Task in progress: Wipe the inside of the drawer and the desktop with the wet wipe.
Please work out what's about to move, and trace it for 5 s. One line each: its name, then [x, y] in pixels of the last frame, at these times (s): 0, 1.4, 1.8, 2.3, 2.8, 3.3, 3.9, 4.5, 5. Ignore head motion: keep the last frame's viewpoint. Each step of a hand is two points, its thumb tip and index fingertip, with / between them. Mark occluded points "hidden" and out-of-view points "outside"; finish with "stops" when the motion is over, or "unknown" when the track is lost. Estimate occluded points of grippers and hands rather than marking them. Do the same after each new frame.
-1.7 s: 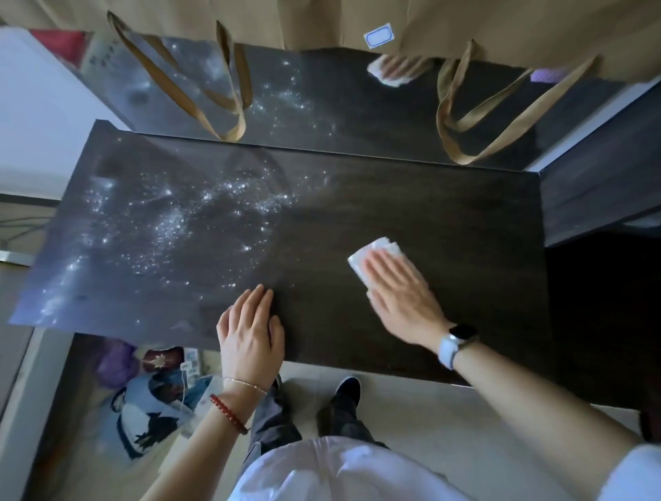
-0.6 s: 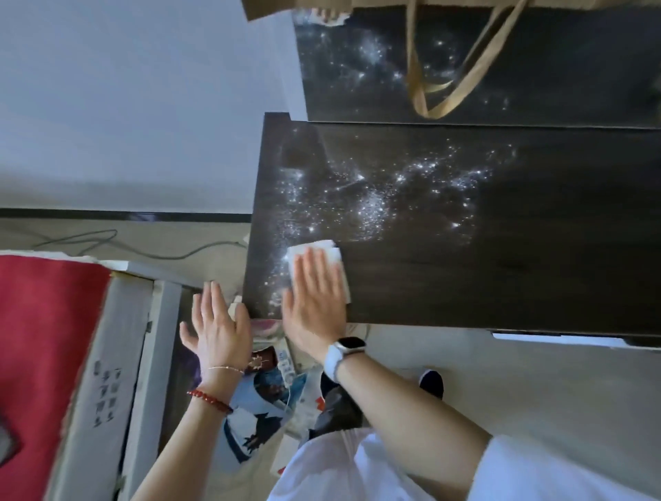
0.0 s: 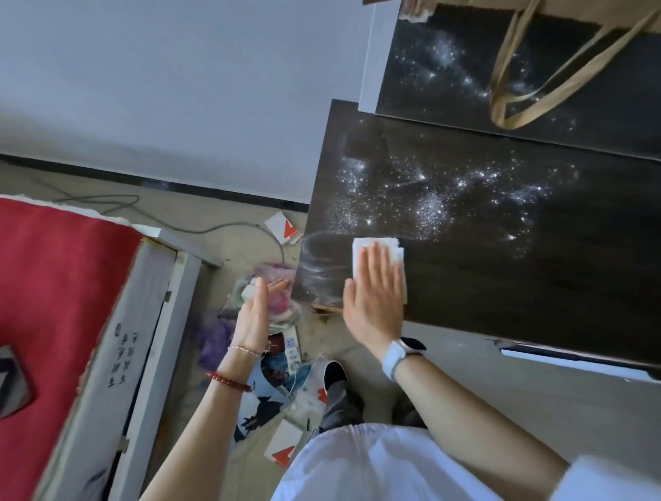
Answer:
white wet wipe: [378, 263] [403, 288] [479, 280] [310, 267] [465, 312] [436, 297] [572, 247] [515, 234] [318, 220]
left hand: [258, 277]/[288, 279] [414, 330]/[415, 311] [312, 288]/[295, 264] [248, 279]/[279, 274] [286, 291]/[290, 278] [348, 296]/[337, 271] [396, 294]/[364, 262] [356, 297]/[334, 270] [271, 302]/[256, 280]
right hand: [350, 277]/[366, 244] [408, 274]/[394, 278] [487, 297]/[479, 282] [297, 294]/[291, 273] [444, 335]/[442, 302] [442, 321]/[435, 289] [565, 266]/[584, 243] [512, 250]/[526, 228] [324, 239]/[321, 208]

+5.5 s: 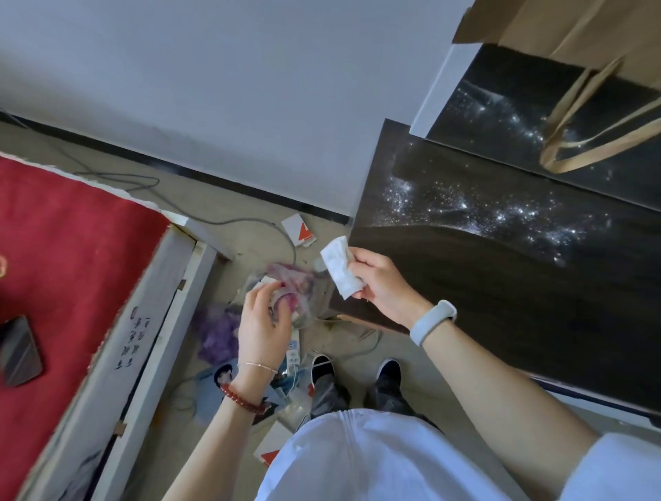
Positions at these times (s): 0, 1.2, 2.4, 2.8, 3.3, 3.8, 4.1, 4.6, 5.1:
white wet wipe: [341, 267] [596, 276] [485, 199] [629, 242] [548, 188] [619, 208] [511, 172] [428, 139] [394, 166]
left hand: [283, 299]/[279, 283] [464, 277]/[442, 251] [439, 261]/[405, 231] [507, 247]/[481, 216] [508, 246]/[486, 218] [509, 225]/[494, 209] [418, 210]/[402, 196] [361, 242]/[346, 225] [337, 240]/[350, 242]
right hand: [349, 271]/[332, 258] [593, 287]/[607, 275] [465, 212]/[475, 192] [617, 248]/[629, 246] [533, 204]/[533, 186] [595, 205]/[599, 207] [477, 181]/[499, 165] [405, 160]/[414, 137] [397, 186]/[384, 162]

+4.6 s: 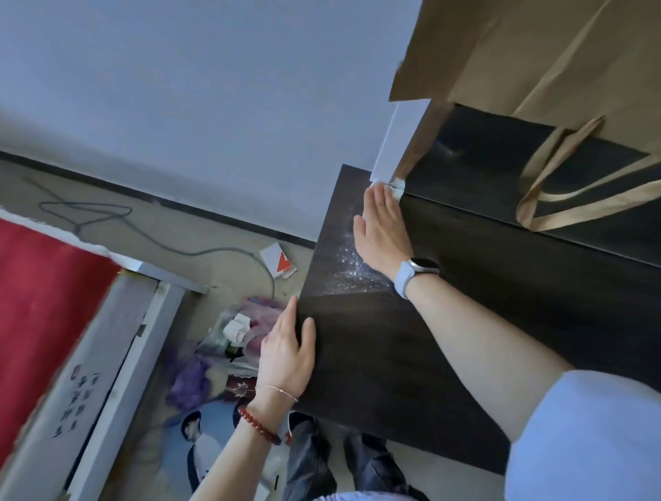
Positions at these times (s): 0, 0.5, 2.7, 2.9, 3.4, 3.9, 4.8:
white wet wipe: [388, 190] [347, 224] [377, 296] [442, 212] [383, 197] [291, 374] [560, 433]
left hand: [307, 316]/[294, 292] [278, 315]/[296, 314] [289, 278]/[310, 278] [290, 280]/[311, 275] [289, 285]/[308, 276] [248, 306]/[291, 317] [336, 370]/[329, 334]
right hand: [362, 213]/[374, 186] [349, 249]/[337, 218] [372, 338]/[364, 304] [405, 222]/[429, 202] [361, 219]/[373, 188] [309, 423]/[283, 387] [523, 443]/[544, 419]

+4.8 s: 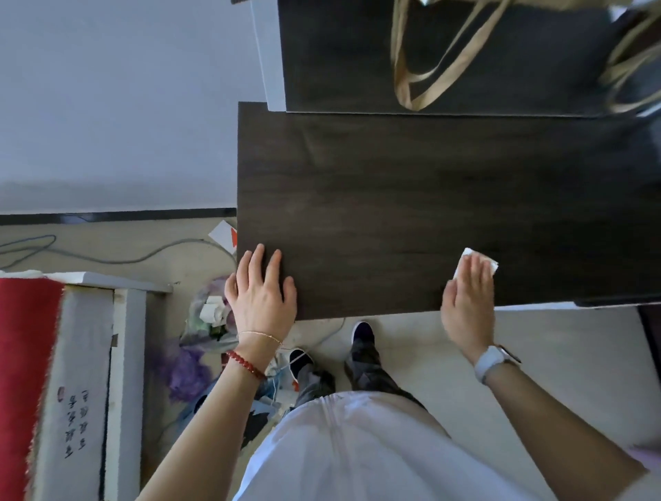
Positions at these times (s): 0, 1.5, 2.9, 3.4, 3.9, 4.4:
white wet wipe: [476, 263] [270, 133] [558, 282] outside [556, 191] [487, 258]
left hand: [288, 277]/[276, 254] [230, 211]/[232, 203] [488, 282]/[482, 243] [571, 258]/[561, 223] [446, 246]/[426, 222] [418, 272]/[394, 251]
right hand: [451, 280]/[465, 261] [259, 168]/[255, 135] [543, 305]/[538, 282] outside [546, 221]/[532, 197] [514, 286]/[483, 257]

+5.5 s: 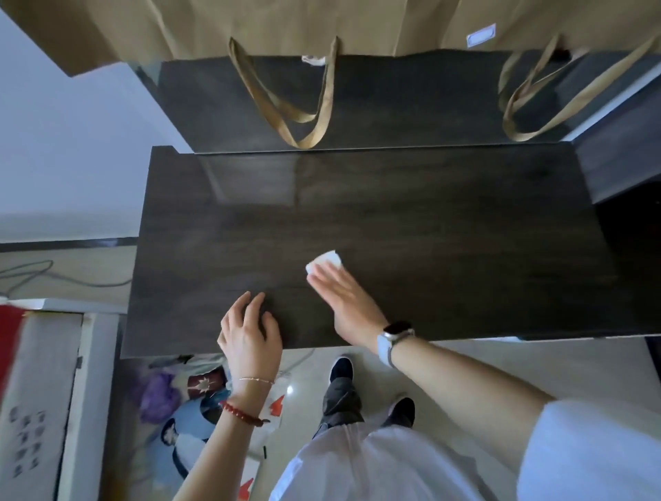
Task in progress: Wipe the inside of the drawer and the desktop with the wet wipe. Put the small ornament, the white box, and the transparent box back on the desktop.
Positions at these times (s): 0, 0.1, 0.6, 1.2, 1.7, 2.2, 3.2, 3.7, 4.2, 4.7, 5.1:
white wet wipe: [324, 264] [327, 301] outside outside outside hidden hidden hidden hidden hidden hidden
small tan gourd ornament: outside outside outside outside outside outside outside outside outside [544, 216] [537, 197]
small clear square bottle with black cap: outside outside outside outside outside outside outside outside outside [582, 221] [569, 198]
left hand: [265, 313]/[264, 296] [262, 310]/[259, 291] [626, 411]/[619, 388] outside outside outside outside outside outside [566, 220]/[545, 207] [547, 201]/[535, 182]
right hand: [349, 294]/[316, 270] [359, 332]/[321, 314] outside outside outside outside outside outside outside [585, 224]/[578, 212] [574, 209]/[575, 179]

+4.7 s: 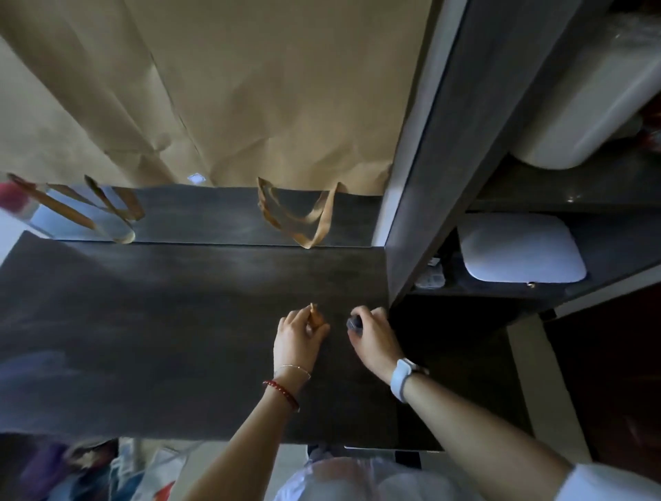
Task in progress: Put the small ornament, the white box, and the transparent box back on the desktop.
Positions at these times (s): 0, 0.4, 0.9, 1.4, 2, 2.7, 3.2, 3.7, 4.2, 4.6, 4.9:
small tan gourd ornament: [315, 317] [325, 295] [329, 298] [331, 300] [337, 298] stops
small clear square bottle with black cap: [355, 324] [358, 300] [358, 301] [351, 304] [358, 302] stops
black speckled round-topped ornament: [435, 256] [435, 256] [435, 256] [435, 256] [435, 256] [443, 292] [450, 323] [211, 352] [35, 287] [12, 252] [11, 256]
left hand: [326, 323]/[315, 309] [330, 302]/[327, 284] [330, 311]/[324, 285] [337, 306]/[334, 298] [341, 318]/[326, 285] [414, 265]/[404, 232] [384, 296]/[376, 275] [149, 343]/[139, 327] [35, 324]/[9, 304] stops
right hand: [350, 329]/[352, 316] [355, 312]/[365, 283] [362, 311]/[371, 293] [352, 315]/[359, 289] [370, 323]/[374, 299] [431, 256]/[438, 228] [439, 340]/[451, 295] [205, 364]/[202, 330] [23, 297]/[32, 271] [2, 262]/[9, 234] [35, 284]/[38, 248]

